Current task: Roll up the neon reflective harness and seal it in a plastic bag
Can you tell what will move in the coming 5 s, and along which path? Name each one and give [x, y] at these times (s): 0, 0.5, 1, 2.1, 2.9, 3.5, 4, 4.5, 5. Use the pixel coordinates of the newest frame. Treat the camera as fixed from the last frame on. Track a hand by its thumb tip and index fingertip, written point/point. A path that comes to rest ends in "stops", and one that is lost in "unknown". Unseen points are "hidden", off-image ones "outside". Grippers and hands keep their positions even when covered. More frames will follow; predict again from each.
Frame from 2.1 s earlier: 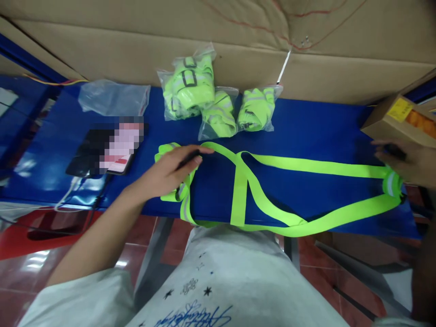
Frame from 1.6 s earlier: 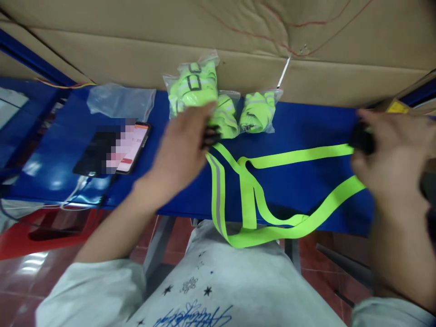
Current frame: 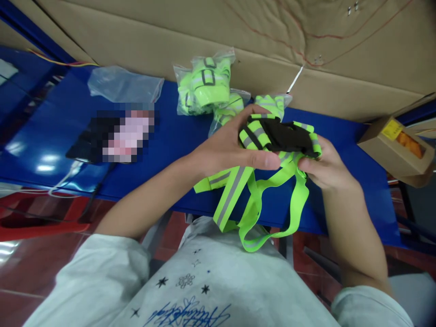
neon reflective harness: [267, 171] [270, 180] [266, 169] [264, 181] [255, 180] [258, 182] [267, 176] [266, 177] [275, 179]
left hand: [283, 164]/[279, 123] [276, 165]/[274, 167] [281, 163]/[273, 162] [281, 177]/[279, 153] [268, 158]/[273, 158] [273, 178]/[273, 158] [280, 187]/[282, 182] [268, 165]/[285, 171] [282, 188]/[285, 184]
right hand: [301, 165]/[286, 139] [313, 164]/[292, 156] [288, 152]/[280, 150] [278, 151]/[283, 149] [286, 165]/[265, 145] [262, 165]/[259, 145] [290, 160]/[289, 140] unknown

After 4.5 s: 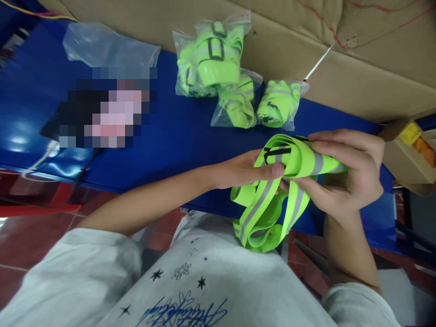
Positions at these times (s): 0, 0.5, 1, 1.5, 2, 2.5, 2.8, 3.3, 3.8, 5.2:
neon reflective harness: [281, 180] [290, 182] [276, 185] [275, 181] [274, 184] [291, 166] [285, 168] [293, 166] [266, 166] [358, 142]
left hand: [290, 169]/[300, 174] [297, 193]/[298, 188] [287, 171]/[301, 190] [280, 167]/[292, 174] [283, 198]/[285, 133] [294, 192]/[299, 185] [289, 184]/[294, 186] [290, 192]/[300, 195] [286, 155]/[292, 152] [266, 200]/[255, 203]

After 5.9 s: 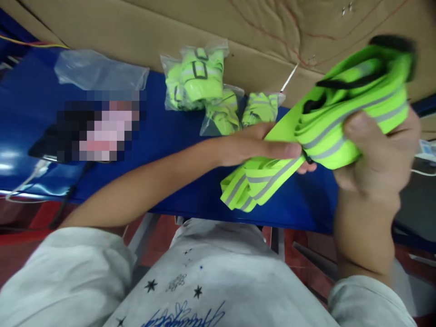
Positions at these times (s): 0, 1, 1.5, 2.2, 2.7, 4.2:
neon reflective harness: [327, 127] [268, 164] [284, 155] [271, 147] [277, 154] [291, 148]
clear plastic zip bag: [102, 73] [102, 73] [102, 73] [102, 73] [102, 73] [111, 75]
left hand: [310, 158]/[318, 156] [279, 164]/[284, 157] [283, 172]/[290, 170] [280, 165]/[283, 152] [280, 168]/[283, 155] [140, 82]/[126, 85]
right hand: [337, 116]/[346, 97] [304, 149]/[299, 123] [289, 154]/[296, 137] [299, 155]/[294, 135] [270, 159]/[281, 143] [289, 146]/[290, 136]

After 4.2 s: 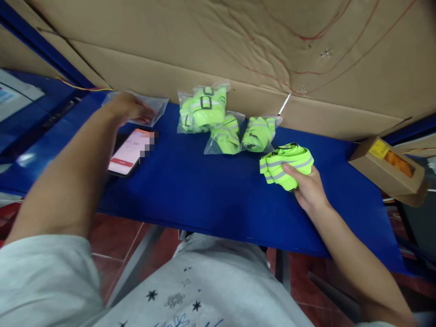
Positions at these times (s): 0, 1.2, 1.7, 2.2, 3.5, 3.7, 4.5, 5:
neon reflective harness: [286, 166] [262, 217] [266, 219] [281, 175] [274, 183] [272, 178] [279, 173] [271, 186]
clear plastic zip bag: [140, 108] [231, 172] [240, 181] [234, 179] [232, 186] [231, 183] [226, 182] [221, 175]
left hand: [160, 112]/[149, 115] [248, 190]/[241, 192] [241, 214]/[267, 168] [264, 202]/[261, 158] [270, 204]/[258, 169] [269, 207]/[259, 157] [263, 196]/[262, 147] [253, 193]/[265, 156]
right hand: [282, 165]/[286, 155] [265, 233]/[248, 206] [271, 231]/[251, 207] [276, 171]/[275, 161] [269, 185]/[272, 173] [267, 177]/[271, 165] [274, 176]/[287, 153] [266, 184]/[268, 170]

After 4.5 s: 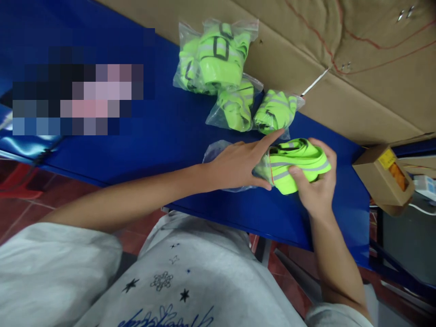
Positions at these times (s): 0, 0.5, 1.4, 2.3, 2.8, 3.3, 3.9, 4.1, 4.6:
neon reflective harness: [294, 165] [280, 178] [264, 183] [262, 191] [262, 180] [257, 178] [256, 169] stops
clear plastic zip bag: [235, 165] [228, 154] [221, 160] [220, 166] [220, 159] [216, 158] [215, 146] [219, 149] [224, 152]
left hand: [267, 186]/[281, 130] [254, 180]/[281, 143] [255, 198]/[267, 156] [254, 202]/[273, 161] [250, 199]/[282, 154] [248, 197]/[287, 154] [243, 185]/[276, 144] [245, 186]/[269, 145] [256, 182]/[286, 147]
right hand: [288, 168]/[310, 144] [275, 174]/[280, 159] [266, 185]/[261, 164] [258, 195]/[258, 176] [257, 191]/[257, 168] [254, 193]/[247, 182] [250, 184]/[253, 157] [260, 181]/[259, 158] [257, 180]/[258, 165]

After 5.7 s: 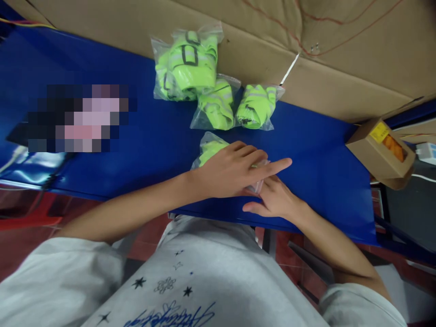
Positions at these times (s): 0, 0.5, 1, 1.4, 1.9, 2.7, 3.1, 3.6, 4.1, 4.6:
neon reflective harness: [221, 158] [226, 155] [215, 154] [231, 180] [237, 182] [237, 177] [236, 177] [229, 180] [230, 186] [231, 186]
clear plastic zip bag: [225, 161] [225, 156] [221, 157] [233, 175] [238, 174] [238, 170] [236, 171] [230, 174] [231, 178] [232, 179]
left hand: [257, 175]/[286, 159] [260, 183]/[277, 147] [260, 183]/[278, 156] [233, 117]/[252, 115] [246, 145]/[250, 146] [231, 129]/[241, 142] [231, 127]/[239, 143] [232, 127]/[239, 144] [236, 133]/[243, 150] [238, 136]/[244, 152]
right hand: [243, 210]/[239, 184] [243, 200]/[244, 177] [241, 200]/[240, 178] [258, 174]/[258, 165] [259, 158]/[261, 155] [266, 150]/[266, 156] [264, 152]/[267, 157] [260, 156]/[263, 163] [257, 160]/[260, 165] [258, 162]/[260, 164]

